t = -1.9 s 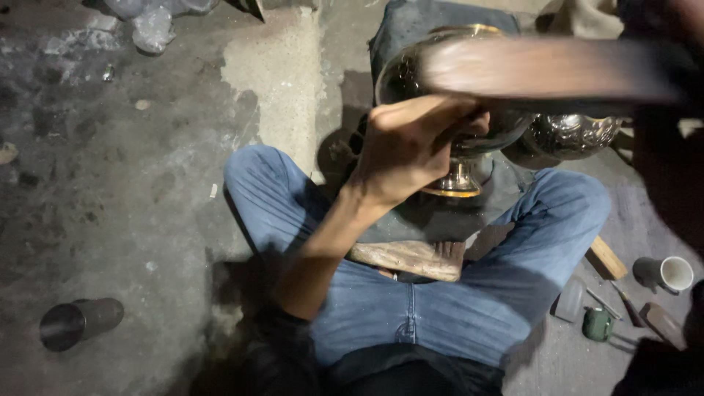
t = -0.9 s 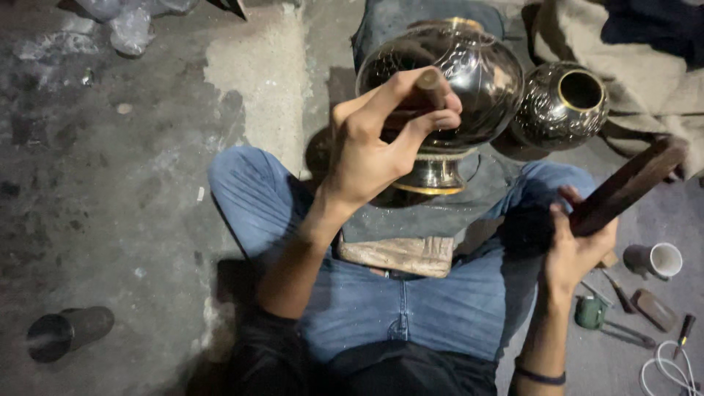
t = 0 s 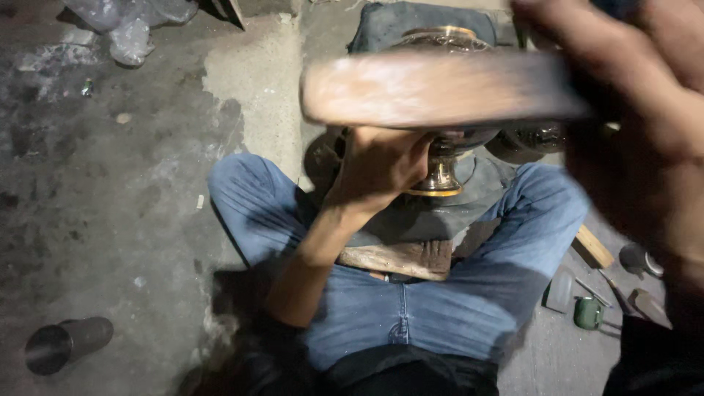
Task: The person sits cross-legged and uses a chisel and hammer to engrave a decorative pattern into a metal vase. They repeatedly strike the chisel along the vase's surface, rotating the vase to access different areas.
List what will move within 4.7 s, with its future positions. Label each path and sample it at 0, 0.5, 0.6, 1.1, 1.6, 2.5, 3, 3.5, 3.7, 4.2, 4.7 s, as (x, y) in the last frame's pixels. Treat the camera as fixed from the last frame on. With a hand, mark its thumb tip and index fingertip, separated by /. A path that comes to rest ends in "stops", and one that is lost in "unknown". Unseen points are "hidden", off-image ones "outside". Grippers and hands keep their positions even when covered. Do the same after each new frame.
small metal chisel with red band: (445, 105) (455, 110) (457, 113) (365, 71) (429, 83) (492, 116) (492, 100) hidden hidden hidden (373, 71)
flat wooden mallet stick: (462, 88) (547, 43) (587, 38) (659, 144) (634, 157) (587, 60) (612, 58) (495, 71) (477, 66) (460, 75) (500, 64)
left hand: (445, 138)/(445, 128) (439, 129)/(447, 108) (443, 130)/(448, 116) (397, 88)/(386, 73) (436, 112)/(444, 79) (451, 115)/(477, 100) (458, 124)/(488, 81) (453, 125)/(467, 88) (435, 112)/(443, 92) (415, 113)/(430, 100) (382, 99)/(394, 94)
right hand: (556, 104)/(562, 29) (569, 95)/(569, 33) (567, 102)/(557, 44) (599, 163)/(650, 123) (565, 183)/(591, 178) (529, 137)/(568, 85) (530, 147)/(564, 94) (509, 119)/(534, 62) (504, 119)/(525, 60) (515, 116)/(541, 56) (529, 119)/(556, 63)

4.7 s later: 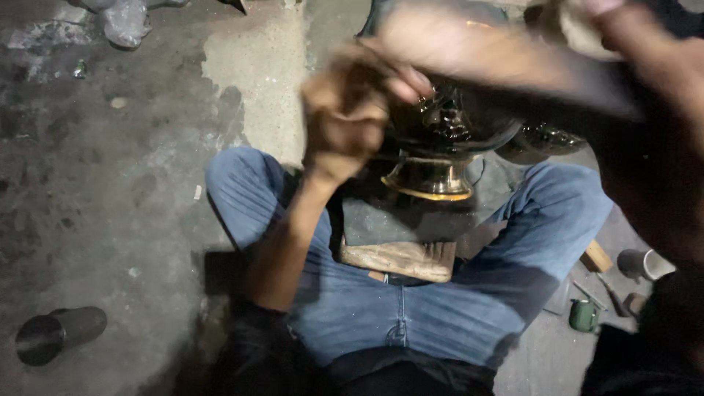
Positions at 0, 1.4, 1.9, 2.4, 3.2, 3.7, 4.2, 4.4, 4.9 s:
small metal chisel with red band: (385, 66) (336, 27) (337, 33) (354, 21) (481, 58) (497, 64) (520, 79) (516, 96) (515, 108)
flat wooden mallet stick: (517, 64) (579, 65) (587, 74) (558, 82) (631, 126) (612, 47) (687, 75) (691, 65) outside
left hand: (393, 96)/(406, 91) (349, 14)/(335, 6) (350, 18)/(338, 13) (372, 8)/outside (470, 90)/(489, 60) (477, 89)/(494, 58) (485, 103)/(524, 63) (486, 119)/(531, 79) (474, 119)/(514, 102)
right hand: (544, 122)/(577, 66) (529, 113)/(539, 91) (535, 118)/(552, 88) (512, 124)/(523, 108) (558, 158)/(584, 152) (639, 97)/(632, 29) (641, 95)/(656, 73) (618, 107)/(644, 72) (603, 110)/(634, 76)

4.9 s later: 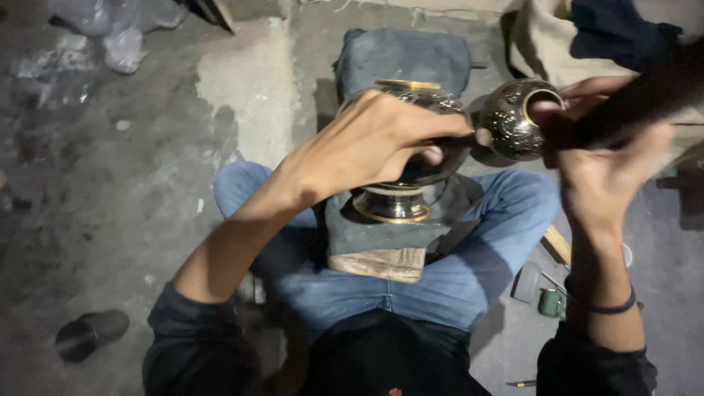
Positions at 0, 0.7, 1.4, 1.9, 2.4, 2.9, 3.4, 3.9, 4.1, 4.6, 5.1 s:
small metal chisel with red band: (468, 139) (421, 120) hidden hidden (452, 124) (488, 132) (498, 157) (502, 187) (494, 193) (493, 189) (483, 175)
flat wooden mallet stick: (632, 108) (568, 42) (418, 103) (414, 121) (567, 179) (625, 149) (605, 157) (585, 212) (568, 222) (588, 217) (574, 182)
left hand: (434, 147)/(466, 134) (408, 129)/(424, 110) (403, 138)/(409, 125) (385, 152)/(381, 143) (444, 144)/(458, 103) (456, 143)/(494, 111) (446, 140)/(515, 136) (465, 169)/(508, 172) (467, 172)/(526, 183) (451, 163)/(510, 173) (433, 148)/(500, 155)
right hand: (550, 133)/(574, 105) (514, 80)/(523, 2) (496, 87)/(476, 41) (480, 108)/(431, 43) (532, 182)/(548, 174) (575, 152)/(593, 140) (554, 159)/(575, 148) (540, 181)/(564, 182) (524, 184)/(548, 186) (539, 187)/(566, 193) (578, 157)/(606, 161)

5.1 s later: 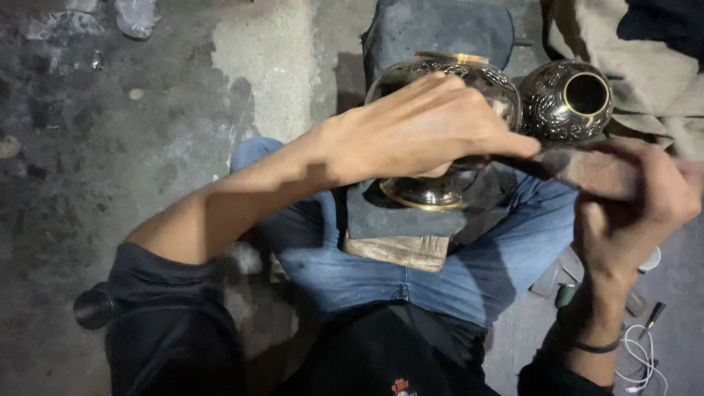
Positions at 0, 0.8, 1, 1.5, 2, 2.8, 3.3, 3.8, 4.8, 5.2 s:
small metal chisel with red band: (519, 164) (477, 120) (461, 109) (435, 121) (407, 133) (396, 143) (446, 114) (523, 140) (527, 173) (519, 168)
flat wooden mallet stick: (616, 176) (655, 78) (590, 32) (433, 97) (370, 130) (341, 140) (648, 138) (637, 178) (629, 198) (605, 181)
left hand: (466, 132)/(541, 143) (460, 137)/(480, 109) (448, 121)/(459, 104) (418, 125)/(428, 117) (418, 130)/(420, 130) (421, 144)/(408, 141) (448, 132)/(455, 96) (462, 122)/(539, 121) (479, 148)/(522, 156) (474, 137)/(549, 153)
right hand: (625, 149)/(655, 154) (580, 111)/(585, 73) (563, 89)/(554, 45) (525, 70)/(459, 36) (442, 77)/(453, 39) (436, 82)/(358, 54) (569, 154)/(588, 137) (576, 179)/(590, 170) (567, 189)/(600, 180) (591, 183)/(611, 175)

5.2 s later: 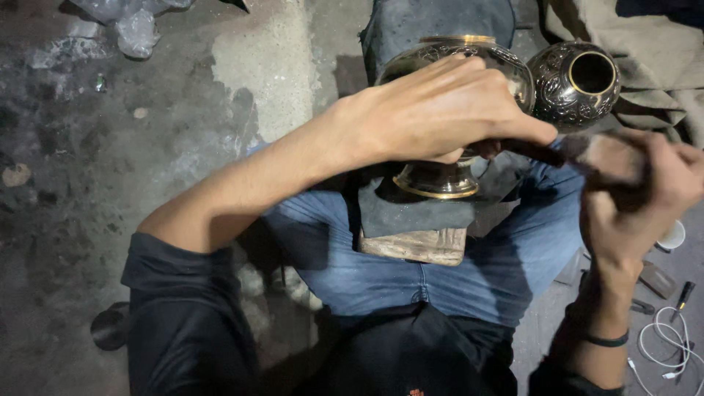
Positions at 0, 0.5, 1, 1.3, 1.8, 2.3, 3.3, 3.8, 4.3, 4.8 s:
small metal chisel with red band: (533, 151) (513, 128) (467, 108) (441, 108) (415, 126) (400, 143) (399, 145) (399, 132) (408, 135) (391, 145)
flat wooden mallet stick: (621, 160) (608, 110) (558, 57) (528, 32) (439, 67) (334, 116) (375, 124) (396, 94) (404, 108) (364, 98)
left hand: (484, 124)/(564, 132) (451, 122)/(518, 110) (448, 121)/(465, 106) (433, 118)/(444, 98) (421, 123)/(431, 117) (419, 143)/(412, 136) (416, 140)/(400, 136) (421, 127)/(422, 124) (414, 132)/(421, 129) (424, 135)/(416, 132)
right hand: (607, 162)/(627, 152) (624, 142)/(632, 101) (626, 79)/(621, 19) (598, 51)/outside (521, 37)/outside (439, 13)/(377, 24) (395, 49)/(307, 42) (506, 16)/(413, 1) (455, 26)/(384, 17) (452, 23)/(363, 5)

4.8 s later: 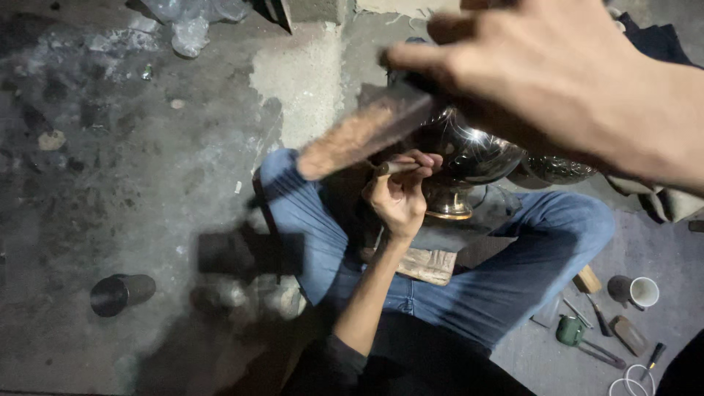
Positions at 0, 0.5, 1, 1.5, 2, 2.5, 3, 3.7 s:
small metal chisel with red band: (400, 167) (404, 168) (405, 162) (402, 166) (339, 86) (363, 76) (434, 131) hidden
flat wooden mallet stick: (385, 121) (372, 133) (397, 121) (351, 145) (613, 87) (560, 141) (579, 197) (529, 98)
left hand: (431, 163)/(424, 159) (426, 169)/(422, 166) (424, 163)/(424, 156) (423, 158)/(420, 156) (353, 73)/(334, 69) (377, 65)/(365, 59) (440, 140)/(445, 137) (462, 139)/(482, 116)
right hand: (468, 73)/(397, 47) (438, 88)/(380, 56) (459, 78)/(389, 73) (425, 117)/(366, 76) (562, 128)/(557, 107) (514, 153)/(518, 145) (537, 206)/(553, 215) (561, 120)/(586, 113)

